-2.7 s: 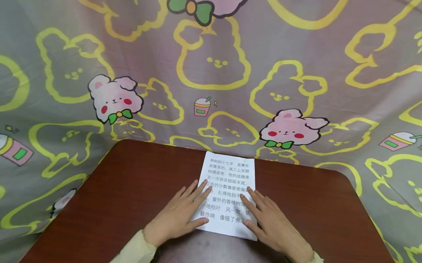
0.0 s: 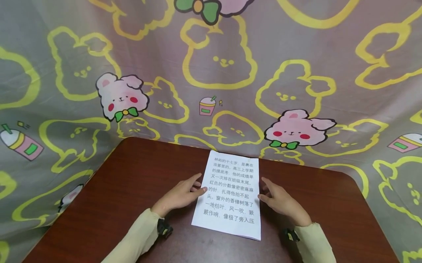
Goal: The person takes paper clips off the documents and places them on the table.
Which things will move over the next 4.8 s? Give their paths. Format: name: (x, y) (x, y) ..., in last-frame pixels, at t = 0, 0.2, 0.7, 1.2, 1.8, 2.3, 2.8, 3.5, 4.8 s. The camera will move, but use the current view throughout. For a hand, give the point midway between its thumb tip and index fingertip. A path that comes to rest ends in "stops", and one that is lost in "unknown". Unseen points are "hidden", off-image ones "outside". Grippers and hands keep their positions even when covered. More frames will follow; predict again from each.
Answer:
yellow paper clip: (249, 161) (249, 161) (249, 161) (250, 163) (249, 165) (251, 158) (250, 154) (253, 150) (267, 160)
right hand: (260, 189) (259, 187) (260, 185) (257, 188) (258, 189) (260, 187) (259, 184) (259, 183) (267, 171)

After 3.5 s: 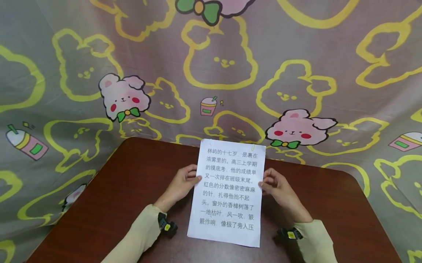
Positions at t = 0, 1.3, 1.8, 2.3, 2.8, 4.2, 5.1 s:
stack of printed white paper: (228, 190) (234, 199) (240, 207) (241, 208) (242, 209) (235, 205) (230, 196)
yellow paper clip: (254, 149) (268, 159) hidden hidden hidden (289, 167) (286, 172)
pale pink paper clip: hidden (220, 147) (227, 154) (228, 154) (228, 155) (223, 152) (215, 145)
left hand: (203, 174) (209, 178) (215, 184) (216, 185) (216, 186) (211, 183) (205, 176)
right hand: (260, 182) (268, 170) (276, 168) (275, 169) (276, 169) (286, 166) (282, 172)

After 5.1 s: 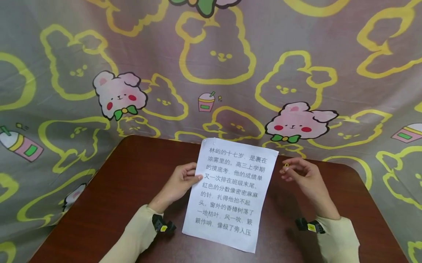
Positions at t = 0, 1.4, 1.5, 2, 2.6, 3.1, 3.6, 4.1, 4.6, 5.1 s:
yellow paper clip: (287, 167) (277, 196) (277, 196) (277, 197) (277, 197) (277, 197) (277, 197) (277, 197) hidden hidden
right hand: (283, 167) (276, 195) (276, 195) (276, 196) (276, 190) (276, 176) (281, 158) (272, 150) (248, 140) (224, 137)

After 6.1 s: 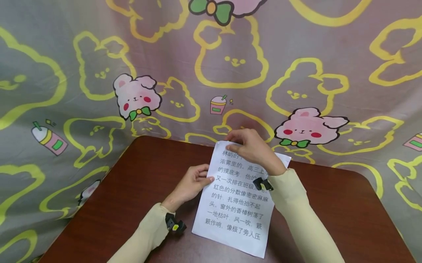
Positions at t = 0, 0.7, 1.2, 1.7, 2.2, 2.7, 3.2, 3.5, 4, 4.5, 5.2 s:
stack of printed white paper: (241, 197) (242, 197) (242, 197) (242, 198) (240, 196) (239, 195) (237, 193) (237, 193) (235, 191) (235, 190) (232, 189)
pale pink paper clip: (229, 144) (230, 143) (231, 141) (236, 138) (244, 138) (259, 146) (280, 156) (284, 161) (288, 170) (288, 177) (294, 183)
left hand: (217, 174) (217, 175) (217, 175) (217, 175) (216, 175) (215, 174) (214, 173) (213, 173) (211, 172) stops
right hand: (225, 145) (226, 146) (228, 144) (232, 140) (241, 141) (255, 148) (276, 157) (280, 162) (286, 171) (286, 177) (293, 186)

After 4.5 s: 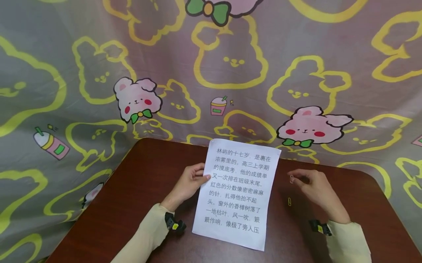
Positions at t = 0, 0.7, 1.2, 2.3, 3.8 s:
stack of printed white paper: (237, 191) (234, 191) (235, 192) (231, 198) (229, 203)
pale pink paper clip: (291, 178) (297, 184) (299, 194) (297, 199) (295, 201)
left hand: (212, 173) (210, 173) (211, 175) (211, 179) (204, 179)
right hand: (289, 178) (297, 187) (302, 195) (299, 199) (296, 200)

